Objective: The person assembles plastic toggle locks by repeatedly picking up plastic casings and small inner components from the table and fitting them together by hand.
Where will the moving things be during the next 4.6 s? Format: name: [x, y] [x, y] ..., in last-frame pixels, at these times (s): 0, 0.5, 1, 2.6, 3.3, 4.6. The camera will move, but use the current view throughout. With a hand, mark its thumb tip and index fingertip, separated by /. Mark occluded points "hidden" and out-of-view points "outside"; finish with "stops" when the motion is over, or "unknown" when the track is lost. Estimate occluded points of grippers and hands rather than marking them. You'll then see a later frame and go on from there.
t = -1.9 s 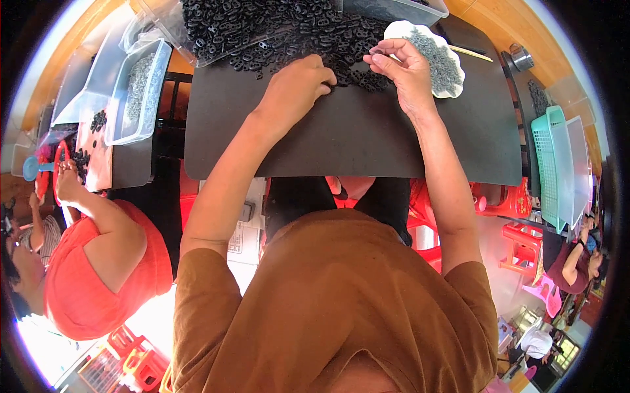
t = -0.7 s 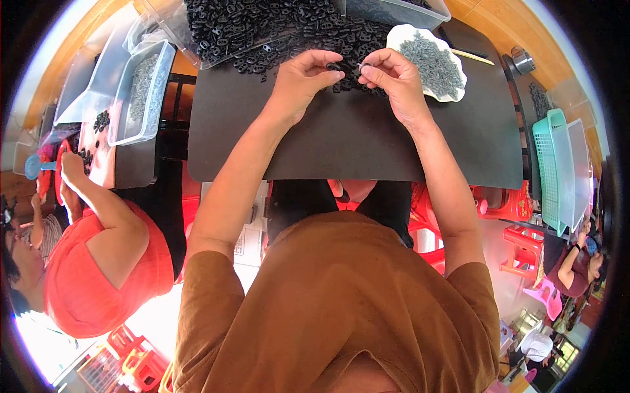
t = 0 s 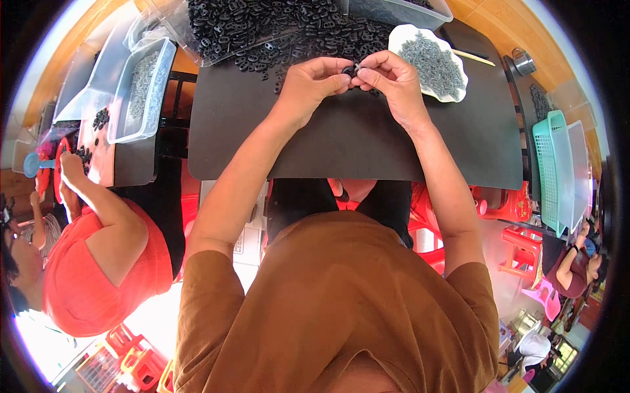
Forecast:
black plastic toggle casing: [349, 72] [345, 67] [348, 70] [358, 97] [357, 99] hidden
left hand: [346, 75]/[348, 63] [337, 70]/[340, 60] [341, 73]/[343, 63] [351, 99]/[355, 91] [350, 99]/[354, 93] [371, 94]/[376, 87]
right hand: [362, 72]/[362, 68] [355, 80]/[357, 73] [354, 81]/[356, 75] [361, 101]/[365, 96] [362, 102]/[365, 100] [406, 72]/[406, 67]

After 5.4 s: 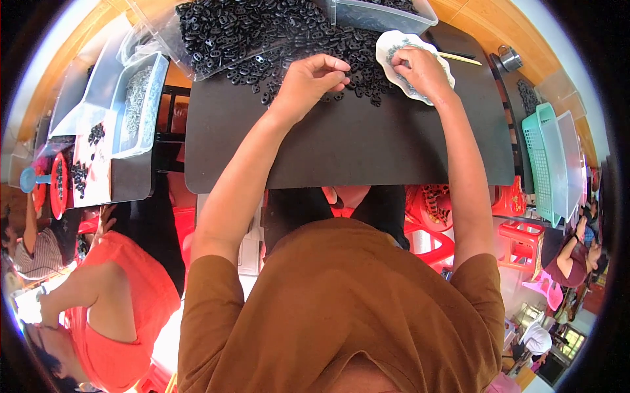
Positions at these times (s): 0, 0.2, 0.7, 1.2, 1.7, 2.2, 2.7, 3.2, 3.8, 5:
small black toggle plunger: [348, 73] [344, 69] [345, 72] [347, 71] [349, 69] [351, 77] [350, 79] [347, 81] [349, 80] [368, 65]
tiny metal spring: hidden hidden hidden hidden [375, 63] [355, 75] [353, 78] hidden hidden hidden
left hand: [341, 74]/[345, 69] [341, 74]/[343, 68] [338, 72]/[344, 66] [343, 74]/[347, 66] [345, 73]/[346, 65] [346, 79]/[346, 70] [346, 83]/[345, 75] [343, 88]/[343, 81] [344, 84]/[344, 78] [345, 81]/[349, 73]
right hand: [399, 67]/[399, 65] [401, 66]/[400, 65] [407, 66]/[405, 61] [408, 66]/[408, 62] [383, 64]/[379, 61] [359, 76]/[358, 73] [355, 80]/[355, 79] [351, 80]/[355, 80] [353, 81]/[357, 82] [373, 64]/[373, 64]

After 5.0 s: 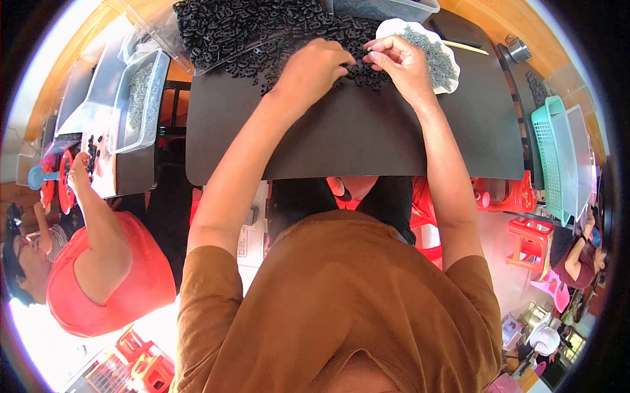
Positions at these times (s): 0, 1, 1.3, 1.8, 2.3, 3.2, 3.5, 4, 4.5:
small black toggle plunger: [367, 53] [352, 64] [350, 66] [348, 70] [347, 69] hidden hidden hidden hidden
black plastic toggle casing: hidden [343, 55] [345, 61] [344, 64] [344, 64] [350, 97] [348, 98] [348, 100] [353, 93]
left hand: [343, 71]/[348, 62] [335, 56]/[338, 50] [337, 62]/[341, 55] [338, 64]/[341, 56] [336, 65]/[339, 57] [341, 99]/[344, 93] [341, 101]/[344, 94] [341, 100]/[345, 94] [343, 97]/[346, 89]
right hand: [372, 52]/[372, 52] [354, 70]/[356, 65] [352, 71]/[355, 66] [349, 75]/[355, 69] [349, 76]/[355, 71] [352, 100]/[356, 95] [351, 104]/[355, 97] [353, 103]/[355, 99] [360, 94]/[359, 87]

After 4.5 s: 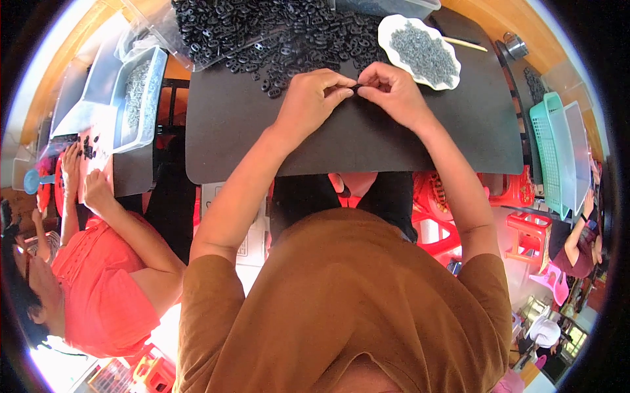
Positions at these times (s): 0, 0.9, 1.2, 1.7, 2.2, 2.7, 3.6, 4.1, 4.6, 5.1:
left hand: [346, 92]/[349, 84] [362, 83]/[366, 73] [348, 72]/[355, 66] [344, 62]/[348, 49] [346, 54]/[345, 41] [344, 65]/[342, 59] [346, 54]/[348, 50] [350, 55]/[350, 53] [351, 55]/[351, 54] [351, 59]/[350, 61]
right hand: [362, 89]/[362, 83] [408, 48]/[408, 45] [407, 49]/[405, 48] [409, 45]/[406, 41] [363, 49]/[365, 48] [352, 60]/[354, 60] [363, 49]/[362, 47] [360, 54]/[361, 51] [360, 52]/[361, 49] [358, 53]/[360, 56]

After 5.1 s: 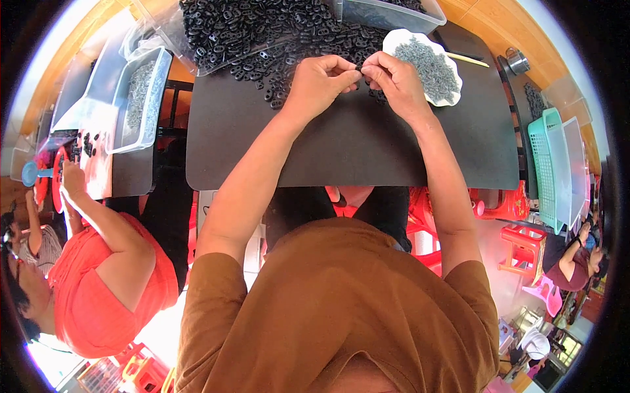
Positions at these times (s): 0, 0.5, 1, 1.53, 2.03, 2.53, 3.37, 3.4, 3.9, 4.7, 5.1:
small black toggle plunger: [359, 69] [359, 65] [361, 67] [368, 66] [363, 78] [360, 79] [353, 79] [353, 80] [353, 80] hidden hidden
black plastic toggle casing: hidden hidden hidden hidden hidden hidden [346, 72] [347, 71] [349, 74] [356, 98] [363, 101]
left hand: [357, 73]/[355, 75] [354, 66]/[353, 67] [359, 72]/[358, 72] [312, 54]/[316, 50] [331, 72]/[333, 63] [325, 66]/[327, 60] [341, 76]/[345, 67] [341, 75]/[345, 66] [344, 77]/[345, 70] [350, 101]/[353, 92] [357, 104]/[361, 96]
right hand: [364, 67]/[365, 70] [367, 63]/[367, 65] [364, 67]/[367, 71] [373, 70]/[374, 69] [367, 83]/[365, 77] [364, 83]/[362, 78] [357, 84]/[356, 79] [356, 84]/[356, 79] [355, 85]/[357, 76] [358, 102]/[363, 94] [367, 106]/[370, 102]

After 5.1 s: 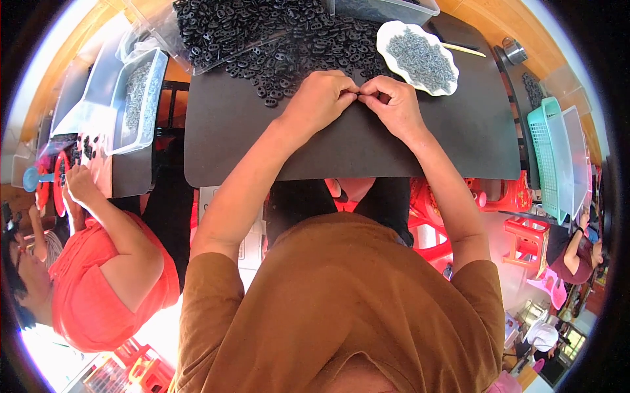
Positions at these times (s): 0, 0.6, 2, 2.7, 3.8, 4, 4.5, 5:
black plastic toggle casing: [358, 93] [360, 93] [355, 76] [355, 79] hidden hidden hidden hidden
left hand: [352, 96]/[356, 88] [354, 94]/[356, 89] [351, 82]/[354, 73] [354, 87]/[357, 72] [321, 56]/[318, 39] [318, 61]/[316, 50] [331, 82]/[335, 72] [329, 77]/[329, 70]
right hand: [362, 98]/[365, 93] [364, 97]/[369, 94] [363, 77]/[359, 73] [365, 78]/[364, 78] [383, 19]/[379, 15] outside [405, 62]/[402, 57] [402, 59]/[407, 59]

